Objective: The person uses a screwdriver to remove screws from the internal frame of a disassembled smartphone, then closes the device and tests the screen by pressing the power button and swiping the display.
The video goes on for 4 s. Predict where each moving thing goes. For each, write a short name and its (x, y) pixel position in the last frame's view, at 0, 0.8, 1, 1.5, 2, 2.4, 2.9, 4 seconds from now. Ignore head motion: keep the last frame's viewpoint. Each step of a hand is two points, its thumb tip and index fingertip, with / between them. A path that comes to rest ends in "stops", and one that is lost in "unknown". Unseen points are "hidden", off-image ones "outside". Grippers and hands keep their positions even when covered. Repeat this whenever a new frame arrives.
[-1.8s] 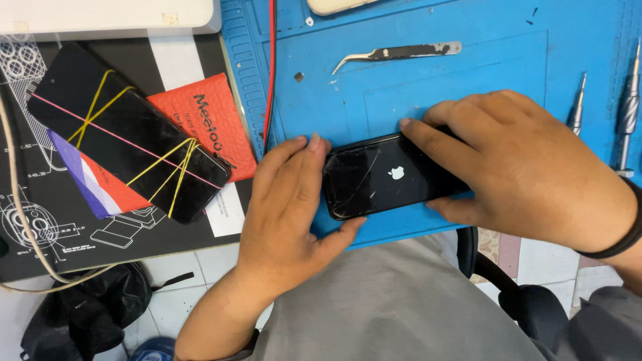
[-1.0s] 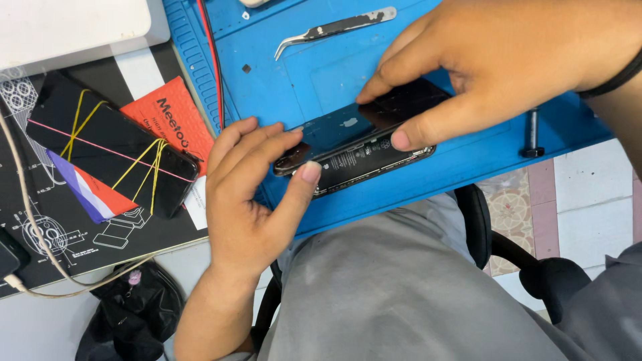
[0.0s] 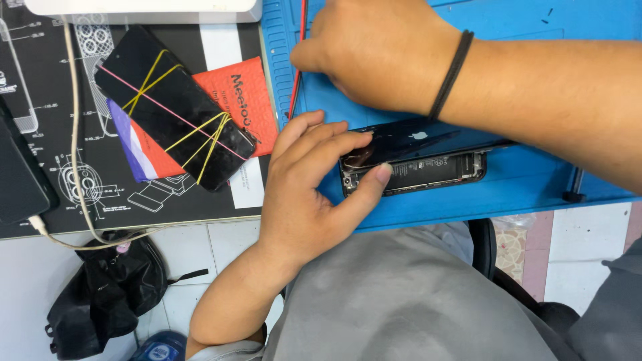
black iPhone with cracked screen: (419, 152) (423, 143) (422, 140) stops
tiny dark square metal plate: (406, 108) (552, 189) hidden hidden hidden hidden hidden hidden
left hand: (382, 175)/(366, 139) (382, 166)/(366, 135) (380, 161)/(363, 132) (375, 157)/(356, 131) (374, 156)/(352, 129) (373, 157)/(353, 130) (374, 158)/(354, 129) (376, 162)/(356, 132)
right hand: (332, 71)/(319, 60) (552, 178)/(563, 159) (496, 161)/(521, 149) (468, 143)/(501, 134) (474, 150)/(485, 145) (455, 165)/(457, 144) (459, 164)/(471, 143) (462, 171)/(477, 144)

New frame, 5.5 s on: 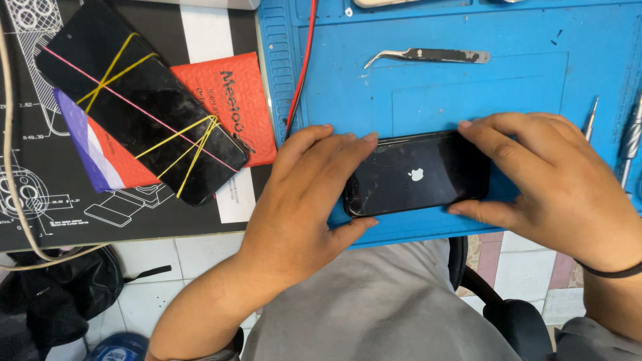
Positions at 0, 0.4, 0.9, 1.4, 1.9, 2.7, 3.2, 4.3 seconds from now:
black iPhone with cracked screen: (417, 174) (421, 173) (467, 229) (431, 221) (430, 217) (426, 224) (477, 289) (469, 274)
left hand: (371, 225)/(372, 138) (373, 221)/(387, 113) (442, 341)/(356, 92) (437, 306)/(426, 144) (433, 303)/(420, 138) (441, 305)/(427, 152) (453, 357)/(476, 199) (447, 357)/(481, 207)
right hand: (459, 211)/(466, 125) (445, 220)/(426, 129) (457, 279)/(477, 155) (441, 301)/(463, 185) (450, 294)/(456, 194) (458, 291)/(465, 205) (573, 320)/(557, 275) outside/(640, 185)

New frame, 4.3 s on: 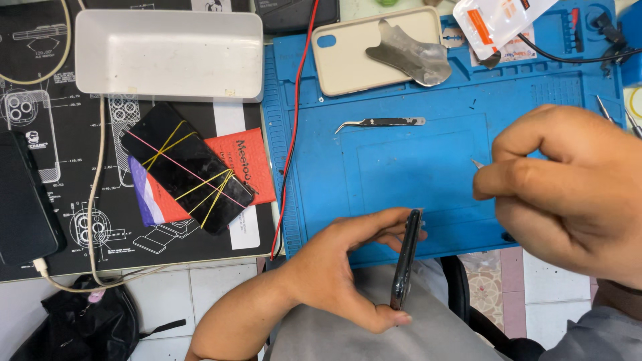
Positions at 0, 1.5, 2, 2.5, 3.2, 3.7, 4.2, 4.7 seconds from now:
black iPhone with cracked screen: (406, 259) (370, 217) (375, 223) (375, 224) (377, 226) (379, 225) (376, 223) (372, 218)
left hand: (397, 322)/(410, 213) (372, 263)/(336, 151) (373, 278)/(340, 156) (373, 279)/(339, 160) (375, 282)/(342, 160) (377, 278)/(348, 157) (378, 275)/(346, 156) (379, 268)/(346, 155)
right hand: (513, 190)/(486, 186) (400, 278)/(380, 209) (401, 283)/(384, 220) (398, 285)/(385, 220) (399, 284)/(387, 220) (402, 284)/(388, 221) (403, 285)/(386, 222) (404, 280)/(383, 218)

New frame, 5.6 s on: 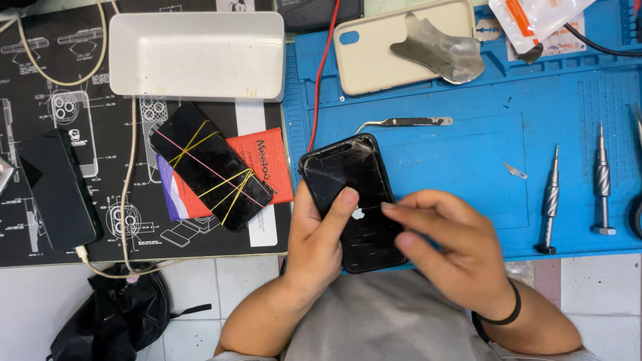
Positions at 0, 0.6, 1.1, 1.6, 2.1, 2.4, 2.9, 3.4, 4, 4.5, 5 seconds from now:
black iPhone with cracked screen: (355, 207) (372, 233) (375, 236) (376, 231) (376, 232) (377, 229) (376, 231) (386, 241) (385, 243) (378, 230) (383, 233)
left hand: (349, 190)/(344, 168) (367, 214)/(365, 194) (371, 217)/(369, 192) (369, 210)/(366, 177) (370, 209)/(367, 183) (373, 209)/(362, 167) (391, 227)/(368, 173) (400, 239)/(380, 180) (398, 239)/(380, 185) (390, 226)/(366, 174) (396, 229)/(370, 177)
right hand: (395, 241)/(392, 203) (406, 244)/(424, 257) (411, 250)/(421, 262) (412, 255)/(414, 260) (413, 254)/(414, 259) (414, 256)/(404, 256) (411, 260)/(409, 260) (424, 237)/(415, 237) (431, 242)/(430, 253) (419, 263)/(425, 271) (426, 275)/(429, 281)

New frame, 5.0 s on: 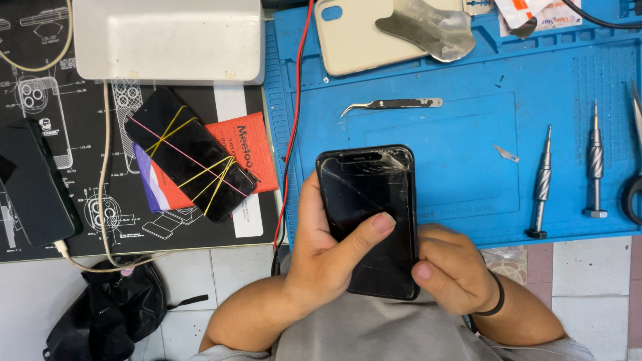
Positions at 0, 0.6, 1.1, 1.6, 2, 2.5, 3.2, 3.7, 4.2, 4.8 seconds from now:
black iPhone with cracked screen: (372, 225) (365, 209) (369, 214) (369, 209) (362, 201) (361, 190) (362, 192) (400, 232) (405, 236) (402, 240)
left hand: (383, 220)/(356, 167) (375, 208)/(345, 158) (380, 212)/(346, 155) (365, 210)/(333, 156) (357, 200)/(330, 156) (355, 199)/(324, 160) (353, 203)/(324, 161) (359, 240)/(360, 205) (378, 243)/(383, 217) (428, 283)/(385, 206)
right hand: (417, 266)/(421, 271) (421, 272)/(425, 278) (425, 275)/(427, 280) (434, 263)/(409, 262) (424, 265)/(408, 253) (417, 240)/(406, 226) (419, 235)/(407, 221) (472, 197)/(468, 193) (454, 249)/(453, 234) (411, 237)/(454, 246)

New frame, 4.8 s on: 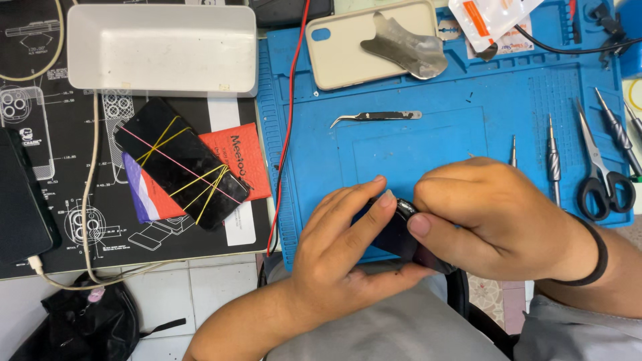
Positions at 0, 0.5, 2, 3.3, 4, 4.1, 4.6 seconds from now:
black iPhone with cracked screen: (403, 229) (396, 234) (398, 168) (406, 166) (379, 177) (379, 177) (394, 188)
left hand: (426, 270)/(391, 194) (421, 271)/(382, 194) (386, 200)/(369, 132) (387, 206)/(368, 135) (399, 209)/(363, 129) (402, 213)/(367, 128) (418, 238)/(381, 128)
right hand: (413, 224)/(450, 231) (403, 220)/(441, 221) (456, 115)/(415, 122) (471, 123)/(428, 117) (426, 179)/(419, 152) (426, 184)/(420, 156) (433, 197)/(448, 207)

